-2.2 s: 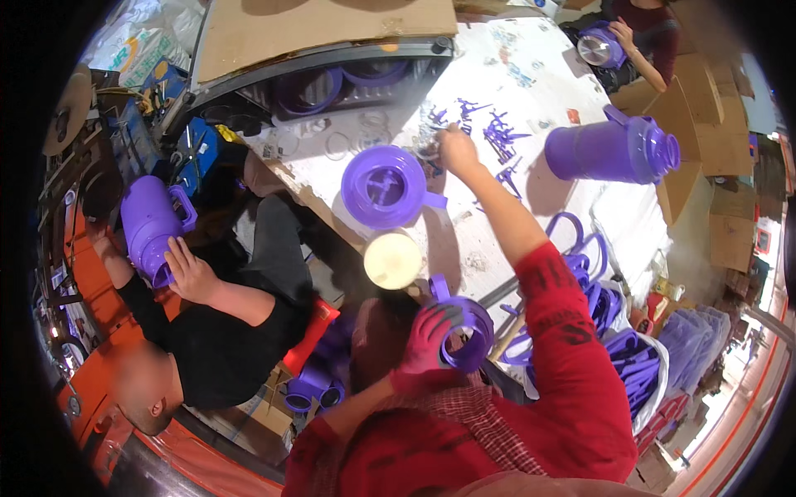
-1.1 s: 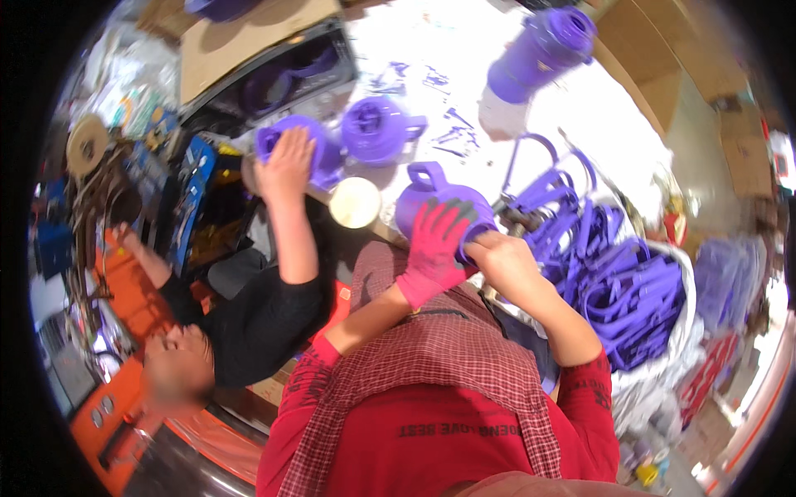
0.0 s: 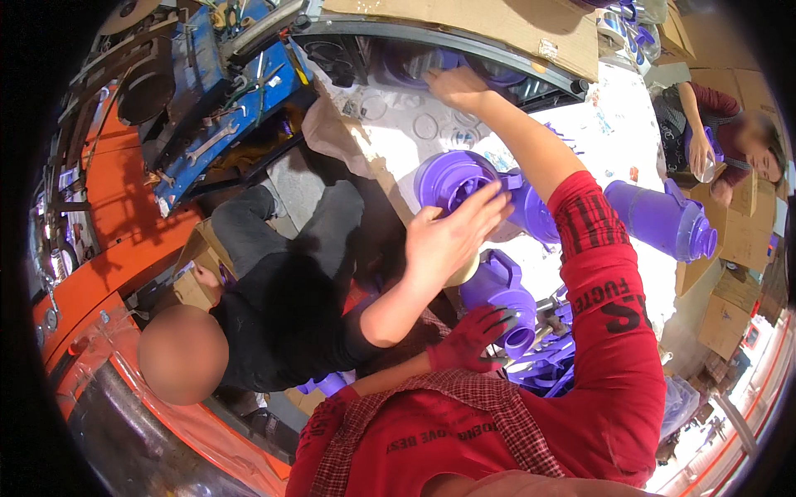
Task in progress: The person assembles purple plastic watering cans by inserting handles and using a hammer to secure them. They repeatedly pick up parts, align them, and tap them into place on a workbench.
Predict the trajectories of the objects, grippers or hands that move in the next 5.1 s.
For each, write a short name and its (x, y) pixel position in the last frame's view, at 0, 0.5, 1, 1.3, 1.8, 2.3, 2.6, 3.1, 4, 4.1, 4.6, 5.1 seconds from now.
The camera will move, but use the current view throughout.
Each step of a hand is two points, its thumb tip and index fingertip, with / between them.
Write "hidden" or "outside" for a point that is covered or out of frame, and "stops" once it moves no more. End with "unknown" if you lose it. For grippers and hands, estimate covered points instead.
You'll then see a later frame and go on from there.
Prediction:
translucent purple collar ring: (420, 62) (455, 108) (517, 338) (510, 323) (506, 318) stops
cream cylindrical block: (463, 267) (463, 267) (463, 267) (463, 267) (463, 267) (463, 267) (463, 267) (442, 242) (519, 332) (521, 329) (517, 341) (415, 249)
wooden-handled hammer: (546, 336) (546, 336) (546, 336) (546, 336) (546, 336) (546, 336) (546, 336) (540, 317) (518, 363) (522, 384) (560, 356) (558, 344)
left hand: (497, 365)/(509, 322) (486, 351)/(494, 312) (490, 362)/(516, 315) (489, 335)/(507, 280) (464, 325)/(506, 284) (470, 329)/(507, 289) (469, 326)/(505, 288) (452, 269)/(450, 216) (490, 357)/(536, 316) (495, 355)/(533, 313) (489, 363)/(542, 330) (453, 314)/(441, 230)
right hand: (438, 84)/(436, 80) (486, 131)/(487, 119) (530, 340)/(534, 321) (492, 349)/(534, 313) (487, 344)/(531, 314) (489, 341)/(528, 312) (483, 336)/(523, 312) (518, 324)/(537, 324) (510, 381)/(530, 359) (512, 384)/(532, 371) (538, 357)/(554, 349) (491, 353)/(498, 347)

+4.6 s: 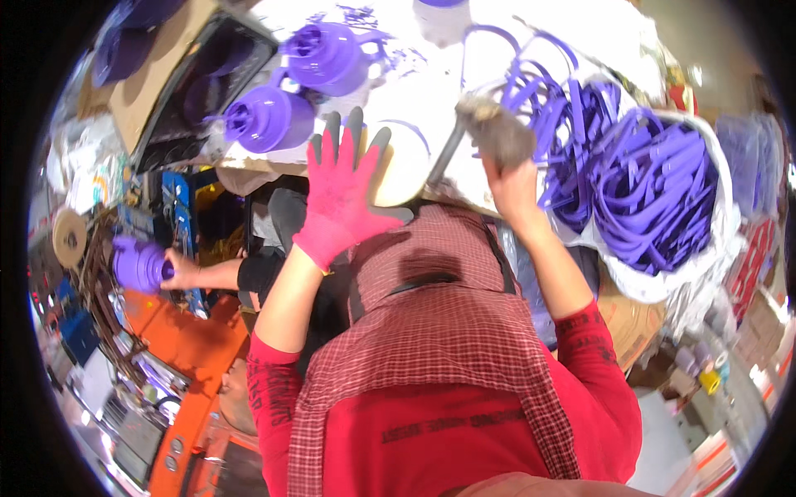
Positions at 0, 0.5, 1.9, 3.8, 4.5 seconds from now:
purple jug top with side handle: (389, 153) (389, 153) (375, 206) (337, 220) (392, 168)
translucent purple collar ring: (389, 156) (389, 156) (315, 201) (300, 245) (394, 186)
cream cylindrical block: (396, 164) (255, 180) (302, 164) stops
purple jug base with grey band: hidden hidden (535, 206) (447, 135) (404, 140)
left hand: (392, 208)/(378, 131) (248, 199)/(196, 172) (293, 210)/(288, 179) (300, 331)/(268, 326) (386, 268)/(408, 248)
right hand: (482, 161)/(485, 137) (481, 203)/(483, 192) (573, 243)/(581, 245) (468, 97)/(461, 107) (540, 39)/(550, 34)

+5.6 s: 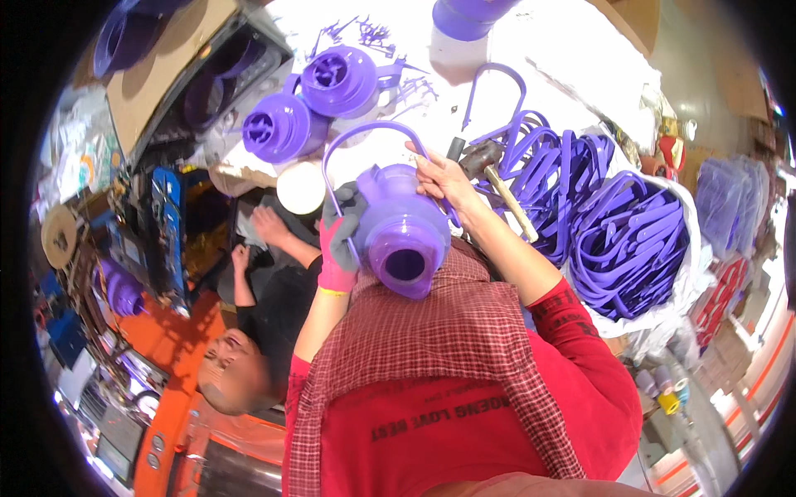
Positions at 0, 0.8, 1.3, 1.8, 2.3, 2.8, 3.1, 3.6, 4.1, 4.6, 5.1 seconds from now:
purple jug top with side handle: (400, 236) (430, 252) (442, 223) (527, 11) outside outside stops
purple jug top with side handle: (342, 81) (342, 81) (342, 81) (352, 75) (369, 135) (392, 196) (393, 192) (395, 187) (397, 190) stops
translucent purple collar ring: (403, 241) (426, 272) (439, 232) (524, 9) outside outside outside stops
purple jug base with grey band: (398, 186) (358, 199) (409, 119) (461, 51) (426, 29) (428, 36) stops
purple U-shaped carry handle: (371, 129) (395, 125) (409, 177) hidden hidden hidden hidden hidden hidden hidden hidden
dark metal file: (454, 152) (454, 152) (454, 152) (454, 152) (454, 152) (446, 178) (444, 194) (390, 263) (385, 216) (416, 206) (415, 205)
left hand: (350, 217)/(350, 188) (381, 225)/(371, 188) (392, 175)/(385, 144) (342, 90)/(337, 58) (398, 165)/(361, 146) (405, 225)/(373, 187) (408, 215)/(368, 189) (413, 208)/(379, 177) (420, 209)/(384, 177) (419, 211)/(387, 177) (418, 217)/(389, 179)
right hand: (418, 157)/(410, 144) (508, 166)/(448, 179) (445, 290)/(455, 222) outside outside (444, 160)/(467, 141) (438, 162)/(455, 143) (473, 302)/(483, 283) (391, 173)/(404, 184) (439, 173)/(448, 185) (475, 195)/(475, 210)

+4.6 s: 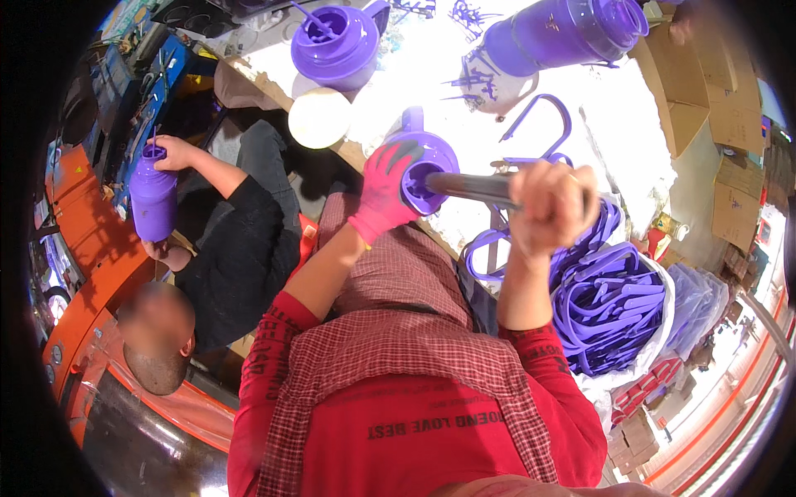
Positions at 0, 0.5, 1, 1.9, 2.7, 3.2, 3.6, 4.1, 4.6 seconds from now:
purple jug top with side handle: (423, 169) (422, 171) (443, 81) (391, 175) (444, 141) (433, 150) (400, 150) (396, 146) (399, 157)
dark metal file: (479, 188) (478, 183) (447, 173) (487, 168) stops
left hand: (434, 199)/(421, 149) (428, 205)/(422, 152) (449, 128)/(459, 79) (406, 225)/(390, 160) (470, 207)/(481, 139) (458, 211)/(458, 146) (438, 198)/(432, 144) (427, 198)/(418, 138) (430, 216)/(412, 155)
right hand: (533, 165)/(531, 181) (563, 203)/(549, 219) (409, 212)/(413, 204) (362, 26)/(368, 24) (474, 199)/(472, 179) (457, 204)/(451, 180) (438, 192)/(428, 174) (415, 191)/(410, 169) (414, 197)/(396, 183)

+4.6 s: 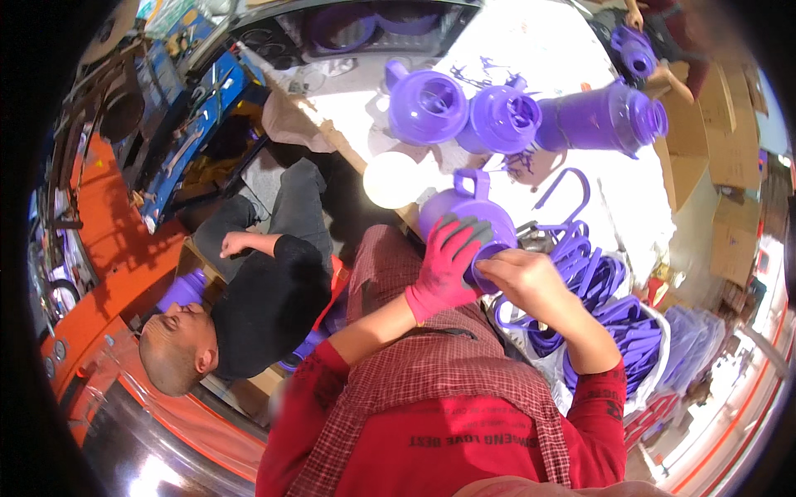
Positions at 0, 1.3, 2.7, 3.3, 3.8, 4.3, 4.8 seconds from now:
translucent purple collar ring: hidden (456, 113) (487, 244) stops
cream cylindrical block: (393, 179) (393, 179) (393, 179) (393, 179) (396, 182) (503, 260) (500, 245)
wooden-handled hammer: (537, 259) (537, 259) (537, 259) (537, 259) (531, 252) (607, 321) (508, 290)
left hand: (491, 281)/(487, 233) (491, 273)/(491, 227) (436, 235)/(487, 216) (436, 246)/(478, 208) (397, 191)/(384, 135) (475, 289)/(525, 243) (471, 275)/(509, 222)
right hand: (493, 270)/(481, 259) (522, 138)/(501, 101) (465, 279)/(505, 249) (467, 279)/(504, 248) (530, 266)/(538, 253) (563, 320)/(582, 298) (501, 308)/(512, 291)

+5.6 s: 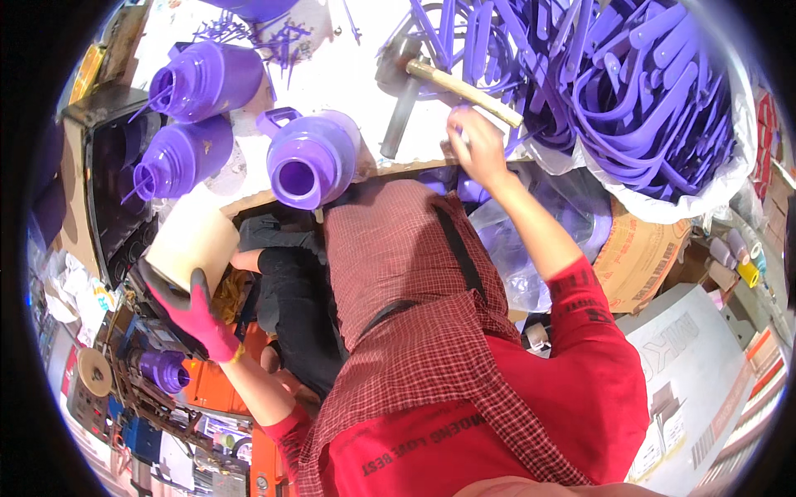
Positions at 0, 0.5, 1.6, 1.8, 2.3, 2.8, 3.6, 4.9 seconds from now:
purple jug top with side handle: (311, 157) (311, 157) (311, 157) (311, 157) (269, 144) (285, 184) (292, 204) (245, 211)
translucent purple collar ring: (307, 164) (307, 164) (307, 164) (307, 164) (247, 169) (221, 241) (234, 263) (197, 282)
cream cylindrical block: (193, 246) (225, 211) (243, 202) (243, 202) (243, 202) (243, 202) hidden hidden
purple jug base with grey band: hidden hidden hidden hidden (475, 231) (473, 117) (432, 167) (399, 106)
left hand: (196, 267)/(147, 259) (239, 216)/(205, 202) (305, 235)/(315, 182) (309, 234)/(324, 180) (246, 203)/(218, 168) (191, 271)/(196, 230) (207, 269)/(213, 241) (176, 287)/(153, 272)
right hand: (452, 133)/(450, 121) (450, 220)/(453, 218) (402, 210)/(406, 210) (401, 212)/(406, 212) (479, 239)/(482, 228) (576, 208)/(593, 198) (597, 313)/(609, 262) (546, 12)/outside

